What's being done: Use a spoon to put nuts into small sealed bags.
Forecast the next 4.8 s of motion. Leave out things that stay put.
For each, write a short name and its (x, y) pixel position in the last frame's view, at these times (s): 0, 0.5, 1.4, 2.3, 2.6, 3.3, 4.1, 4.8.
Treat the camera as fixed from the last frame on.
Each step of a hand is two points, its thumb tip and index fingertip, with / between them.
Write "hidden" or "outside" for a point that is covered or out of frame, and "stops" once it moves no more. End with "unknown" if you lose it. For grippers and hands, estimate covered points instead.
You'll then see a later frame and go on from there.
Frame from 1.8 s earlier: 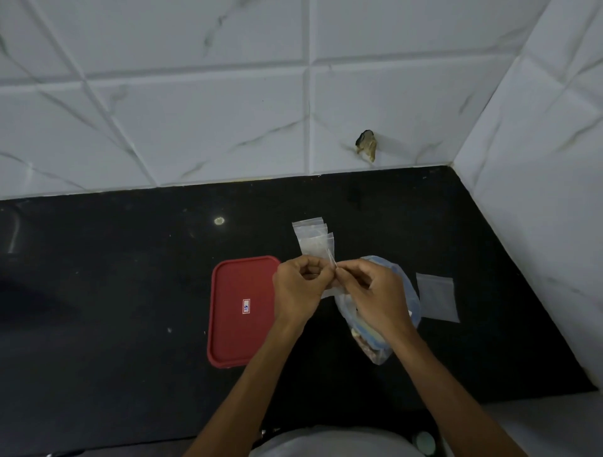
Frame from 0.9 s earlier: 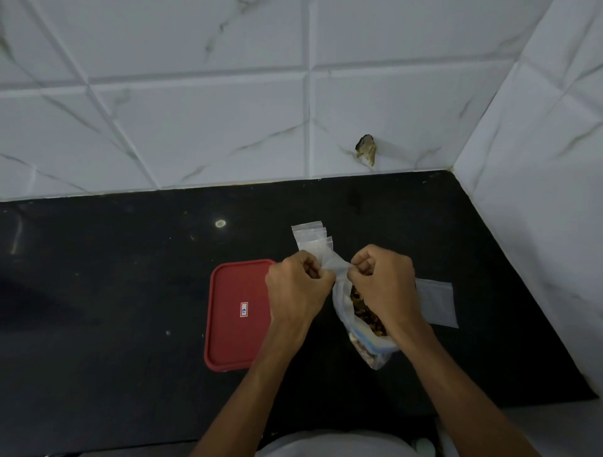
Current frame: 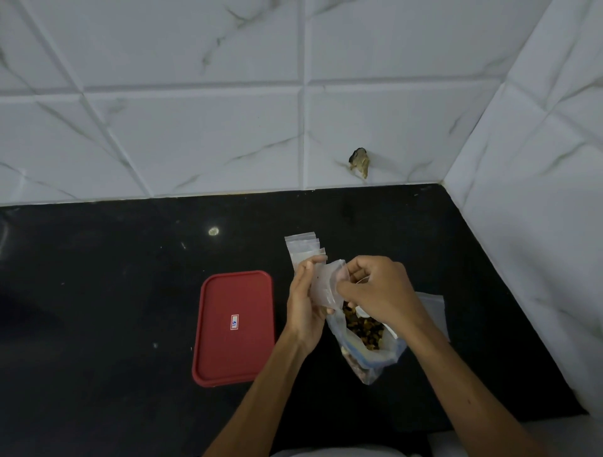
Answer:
small clear zip bag: (326, 284) (319, 288) (325, 303) (325, 303) (325, 302) (324, 305) (326, 305) (331, 297)
white plastic measuring spoon: (370, 316) (374, 314) (368, 302) (364, 308) (360, 314) (379, 304) (358, 300) (346, 288)
left hand: (311, 260)/(325, 260) (311, 275)/(328, 277) (319, 292)/(334, 294) (316, 290)/(334, 295) (316, 290)/(334, 295) (313, 290)/(331, 292) (315, 293)/(321, 288) (320, 278)/(342, 283)
right hand: (340, 285)/(339, 280) (374, 300)/(373, 299) (369, 305)/(365, 296) (365, 317)/(360, 308) (362, 317)/(355, 318) (387, 308)/(380, 302) (364, 301)/(357, 293) (351, 348)/(357, 308)

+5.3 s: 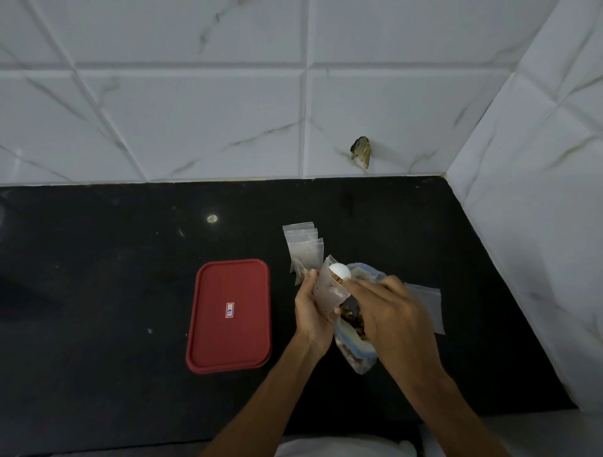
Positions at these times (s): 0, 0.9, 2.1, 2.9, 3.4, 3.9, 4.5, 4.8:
small clear zip bag: (329, 288) (326, 283) (321, 299) (324, 299) (324, 297) (330, 286) stops
white plastic measuring spoon: (348, 277) (368, 273) (354, 315) (367, 286) (351, 293) (347, 278) (356, 274) (381, 286)
left hand: (317, 270)/(337, 273) (327, 272)/(342, 276) (314, 286)/(329, 287) (316, 285)/(330, 283) (314, 282)/(329, 278) (321, 269)/(342, 275) (327, 270)/(346, 271) (323, 271)/(338, 273)
right hand: (355, 341)/(352, 308) (377, 290)/(375, 282) (358, 313)/(350, 309) (376, 290)/(371, 281) (359, 295)/(352, 287) (350, 315)/(351, 295) (367, 300)/(358, 280) (387, 292)/(382, 279)

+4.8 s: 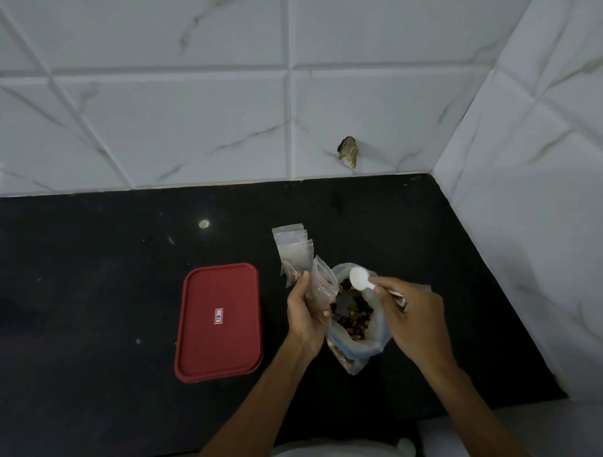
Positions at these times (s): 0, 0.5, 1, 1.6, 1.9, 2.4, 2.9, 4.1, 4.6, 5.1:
small clear zip bag: (322, 284) (318, 303) (318, 301) (321, 302) (321, 302) (322, 302) (323, 297) (320, 288) (323, 273) (318, 275)
white plastic measuring spoon: (370, 285) (363, 309) (359, 317) (358, 325) (366, 324) (376, 300) (341, 290) (364, 318) (359, 323) (359, 323)
left hand: (313, 272)/(328, 274) (307, 292)/(325, 291) (307, 287)/(324, 287) (308, 289)/(327, 290) (309, 289)/(324, 288) (308, 288)/(322, 285) (310, 282)/(326, 281) (313, 278)/(319, 282) (317, 267)/(319, 271) (316, 255)/(317, 256)
right hand: (376, 291)/(370, 278) (370, 321)/(358, 315) (363, 327)/(360, 317) (361, 324)/(351, 319) (371, 326)/(363, 318) (382, 303)/(376, 292) (347, 305)/(345, 297) (371, 317)/(366, 308) (340, 268)/(339, 268) (328, 254)/(323, 256)

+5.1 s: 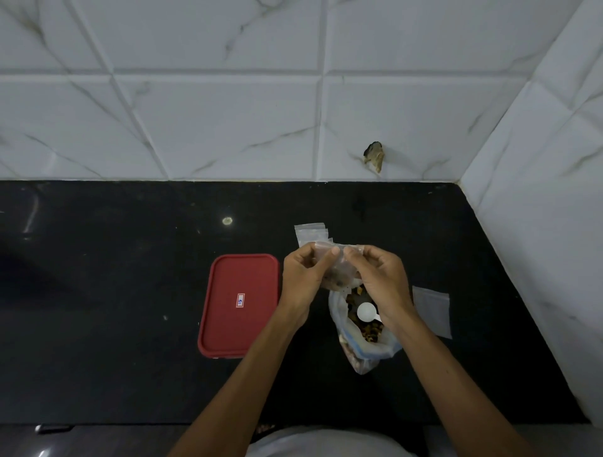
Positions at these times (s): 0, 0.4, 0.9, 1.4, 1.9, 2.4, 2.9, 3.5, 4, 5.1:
small clear zip bag: (337, 268) (340, 269) (338, 270) (337, 272) (337, 269) (327, 252) (322, 264) (316, 273) stops
small clear zip bag: (432, 312) (432, 312) (432, 312) (432, 312) (432, 312) (432, 312) (432, 312) (432, 312) (440, 304) (445, 309)
left hand: (336, 250)/(337, 252) (340, 252)/(342, 258) (333, 248)/(337, 251) (324, 252)/(335, 254) (318, 248)/(333, 254) (311, 239)/(316, 236) (304, 260)/(310, 254) (366, 252)/(366, 237) (450, 308)/(437, 283) (434, 314)/(432, 293)
right hand: (348, 250)/(343, 251) (347, 251)/(342, 255) (350, 247)/(346, 250) (348, 251)/(348, 254) (349, 252)/(347, 253) (337, 241)/(335, 245) (331, 260)/(333, 257) (405, 257)/(409, 248) (454, 310)/(457, 300) (444, 314)/(455, 306)

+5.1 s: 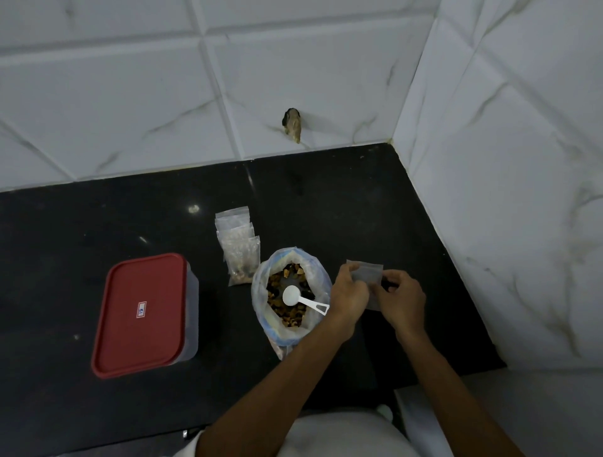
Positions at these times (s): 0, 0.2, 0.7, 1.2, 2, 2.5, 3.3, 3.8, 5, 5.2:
small clear zip bag: (366, 281) (366, 284) (364, 285) (366, 284) (288, 219) (229, 239) (207, 273) (214, 260) (211, 266) (232, 262)
left hand: (357, 287)/(357, 265) (358, 292)/(358, 268) (358, 292)/(358, 277) (365, 287)/(357, 273) (280, 234)/(289, 241) (232, 254)/(245, 257) (220, 254)/(221, 257) (212, 256)/(214, 261) (217, 244)/(241, 241) (230, 252)/(251, 250)
right hand: (371, 284)/(382, 274) (371, 294)/(386, 279) (371, 284)/(383, 275) (370, 292)/(382, 280) (290, 251)/(293, 242) (242, 272)/(250, 251) (229, 259)/(230, 263) (252, 254)/(253, 258) (218, 255)/(234, 248) (260, 246)/(266, 251)

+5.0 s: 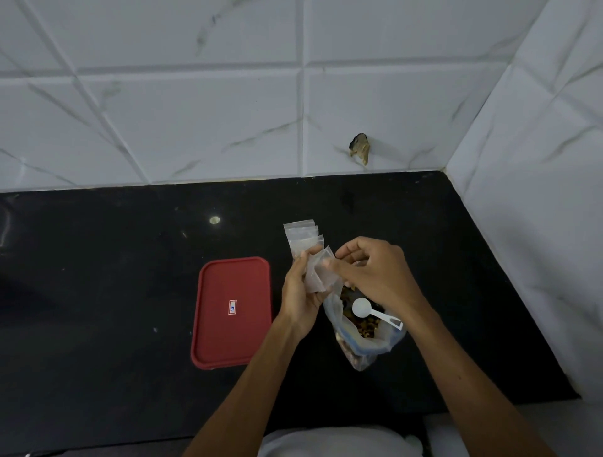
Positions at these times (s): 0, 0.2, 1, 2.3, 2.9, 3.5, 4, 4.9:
small clear zip bag: (321, 270) (323, 269) (317, 295) (323, 297) (326, 301) (333, 300) (334, 292) (332, 313)
white plastic measuring spoon: (375, 314) (375, 314) (368, 308) (382, 294) (355, 288) (351, 297) (350, 281) (375, 318)
left hand: (306, 252)/(322, 251) (316, 260)/(327, 261) (318, 286)/(331, 285) (313, 281)/(331, 282) (314, 281)/(334, 283) (318, 284)/(335, 284) (320, 276)/(337, 279) (318, 298)/(335, 300)
right hand: (326, 260)/(336, 255) (361, 255)/(363, 261) (371, 304)/(365, 307) (390, 299)/(383, 295) (361, 289)/(356, 283) (360, 302)/(352, 296) (365, 309)/(360, 288) (374, 329)/(370, 326)

